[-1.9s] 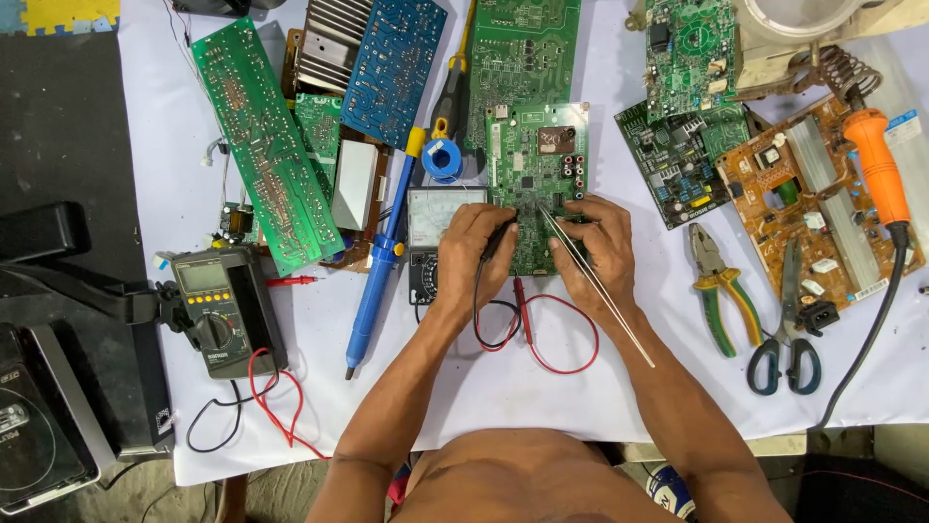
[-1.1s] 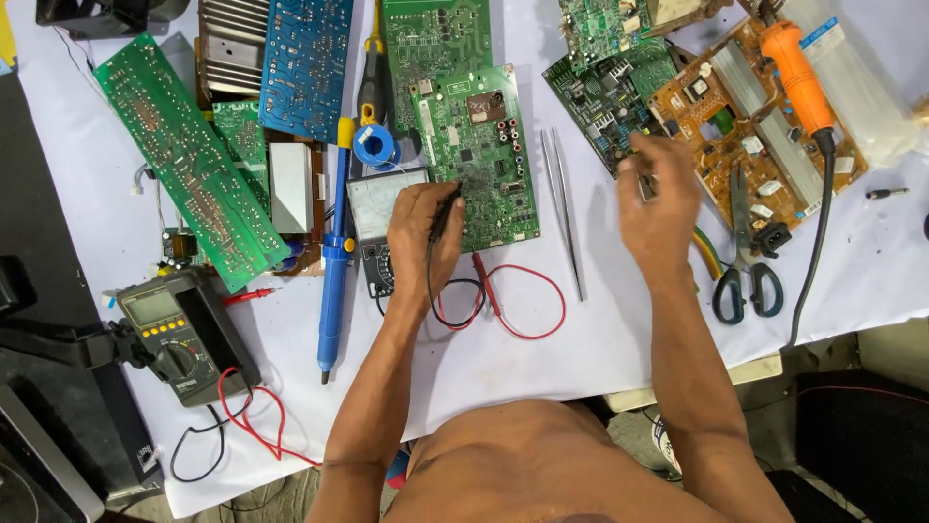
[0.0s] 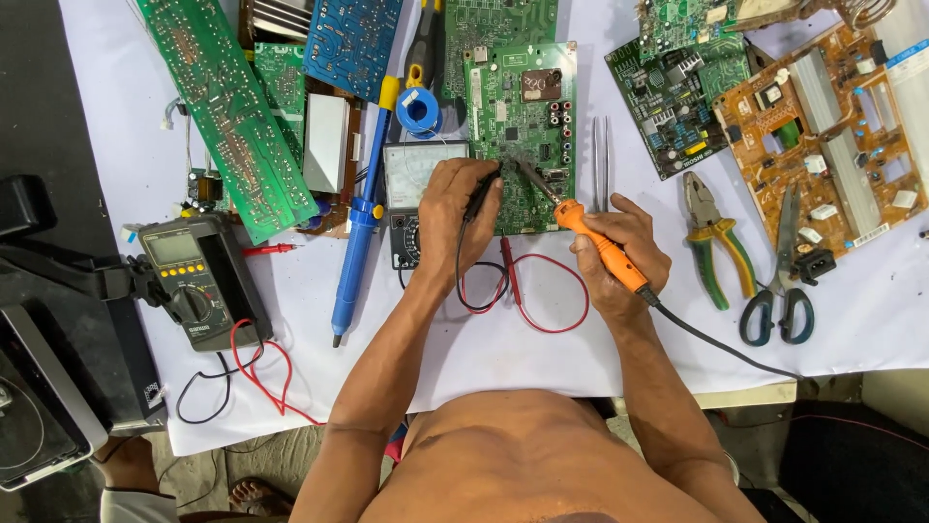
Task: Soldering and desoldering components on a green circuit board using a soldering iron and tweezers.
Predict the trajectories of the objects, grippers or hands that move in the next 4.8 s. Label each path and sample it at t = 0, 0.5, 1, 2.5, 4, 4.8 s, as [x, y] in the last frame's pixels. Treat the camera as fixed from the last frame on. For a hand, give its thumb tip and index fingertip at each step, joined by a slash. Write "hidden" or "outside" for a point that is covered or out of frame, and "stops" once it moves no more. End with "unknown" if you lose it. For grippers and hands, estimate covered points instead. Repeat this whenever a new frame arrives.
right hand: [576, 235]/[587, 221] [572, 238]/[583, 225] [567, 238]/[577, 225] [572, 241]/[578, 230] [560, 233]/[567, 220] [560, 232]/[570, 217]

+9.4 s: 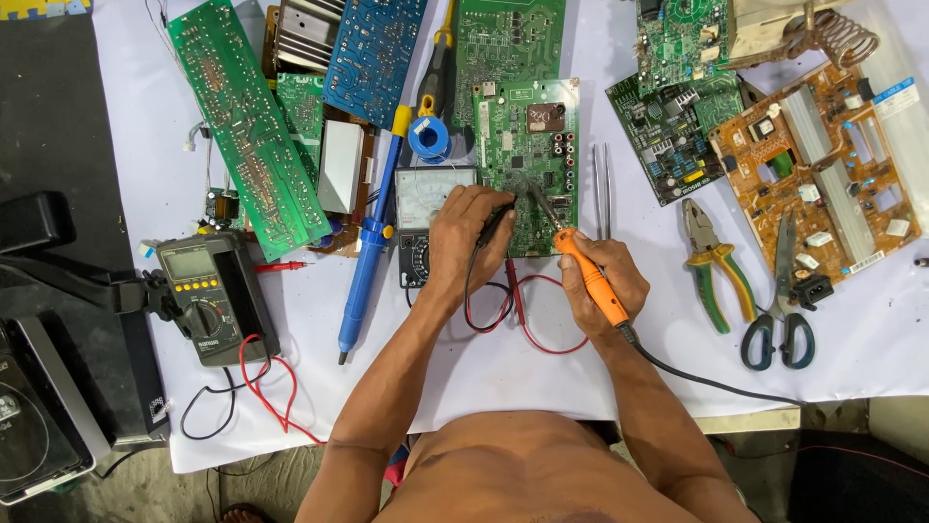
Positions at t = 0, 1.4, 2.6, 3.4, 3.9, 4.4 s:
orange soldering iron: [579, 261] [581, 260] [584, 261] [584, 263] [590, 256] [605, 249]
right hand: [569, 256]/[578, 241] [567, 255]/[579, 238] [573, 255]/[582, 239] [572, 258]/[582, 244] [574, 250]/[583, 234] [589, 236]/[594, 226]

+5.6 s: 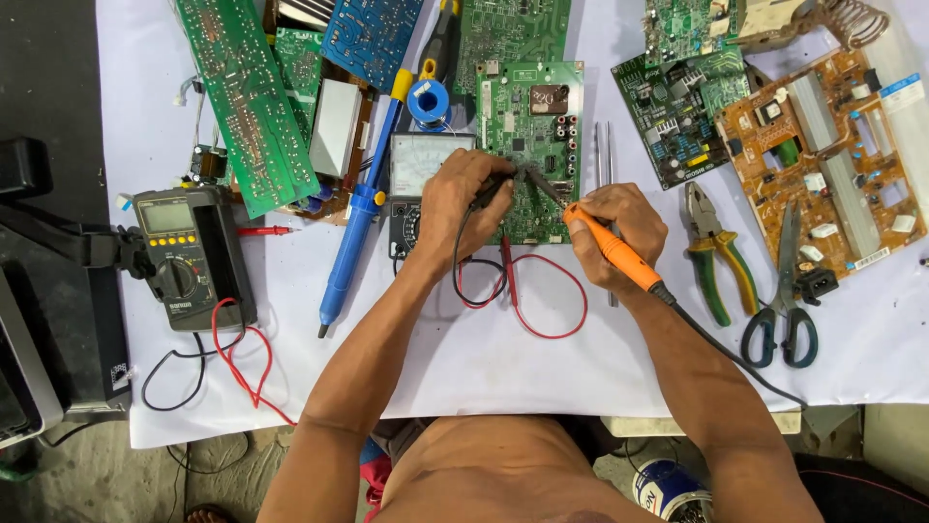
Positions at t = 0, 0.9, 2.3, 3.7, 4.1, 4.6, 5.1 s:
orange soldering iron: [597, 232] [599, 232] [602, 220] stops
right hand: [573, 216]/[579, 210] [578, 216]/[584, 210] [581, 205]/[591, 199] stops

